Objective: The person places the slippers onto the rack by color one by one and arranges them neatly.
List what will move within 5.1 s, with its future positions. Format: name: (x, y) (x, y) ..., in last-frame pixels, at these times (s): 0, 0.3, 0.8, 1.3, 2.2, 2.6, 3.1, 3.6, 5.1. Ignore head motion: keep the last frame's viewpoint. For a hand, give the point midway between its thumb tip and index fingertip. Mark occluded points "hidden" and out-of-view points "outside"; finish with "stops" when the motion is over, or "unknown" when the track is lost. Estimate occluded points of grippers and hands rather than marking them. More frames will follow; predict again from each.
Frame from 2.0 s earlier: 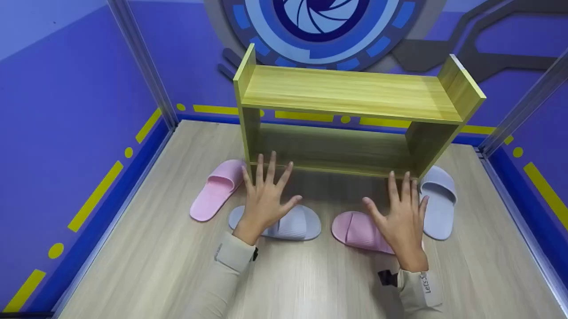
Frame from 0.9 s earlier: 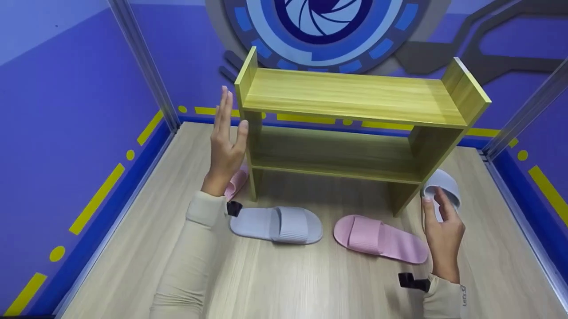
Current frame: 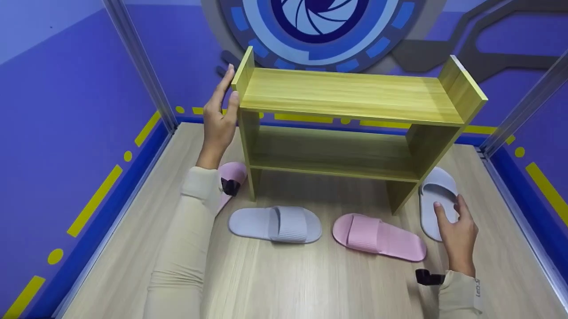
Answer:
white slipper: (438, 202) (438, 202) (439, 201) (438, 200) (437, 199) (437, 201) (439, 203) (449, 206) (463, 233)
right hand: (451, 202) (450, 208) (445, 217) (437, 224) (439, 227) (443, 227) (450, 226) (469, 230) (499, 251)

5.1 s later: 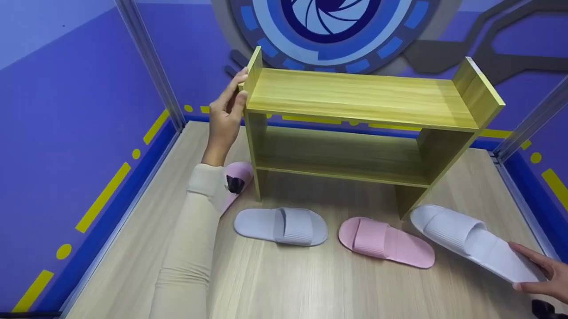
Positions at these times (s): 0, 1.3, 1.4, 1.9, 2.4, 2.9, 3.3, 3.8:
white slipper: (475, 242) (444, 217) (441, 213) (426, 197) (415, 183) (404, 170) (401, 153) (397, 135)
right hand: (511, 261) (483, 234) (480, 230) (468, 217) (460, 207) (457, 197) (454, 185) (442, 171)

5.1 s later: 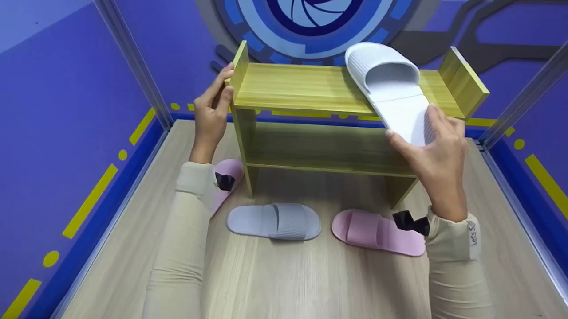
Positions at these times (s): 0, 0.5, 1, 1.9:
right hand: (410, 123) (403, 115) (401, 118) (396, 122)

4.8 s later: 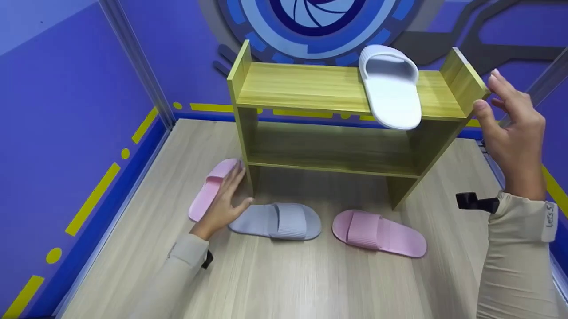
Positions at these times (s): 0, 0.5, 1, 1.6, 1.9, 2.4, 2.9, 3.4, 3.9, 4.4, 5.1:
white slipper: (274, 221) (274, 221) (274, 221) (275, 219) (276, 220) (275, 221) (275, 220) (276, 220) (278, 218) (281, 211) (281, 200)
left hand: (252, 187) (255, 207) (254, 215) (253, 220) (252, 223) (252, 224) (253, 223) (253, 221) (255, 219) (255, 212) (254, 201)

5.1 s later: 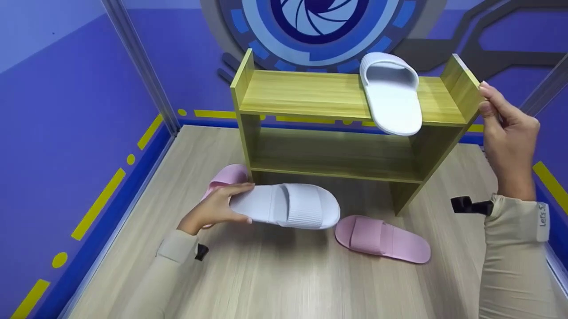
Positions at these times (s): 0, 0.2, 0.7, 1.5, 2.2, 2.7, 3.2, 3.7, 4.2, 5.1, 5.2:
white slipper: (283, 205) (283, 197) (286, 191) (291, 179) (293, 163) (293, 150) (296, 135) (296, 118) (297, 103) (302, 97) (302, 96)
left hand: (256, 207) (255, 201) (256, 195) (257, 183) (256, 171) (255, 162) (255, 153) (258, 142) (262, 129) (278, 116) (279, 116)

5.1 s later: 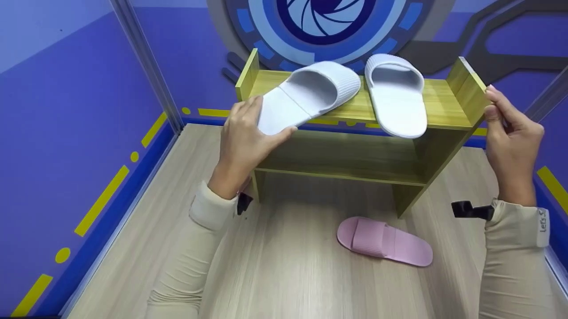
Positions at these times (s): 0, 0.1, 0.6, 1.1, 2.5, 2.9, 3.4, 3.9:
white slipper: (307, 97) (307, 96) (307, 99) (305, 99) (308, 92) (307, 92) (308, 91) (317, 89)
left hand: (282, 116) (283, 116) (281, 116) (277, 119) (290, 113) (285, 117) (291, 116) (309, 117)

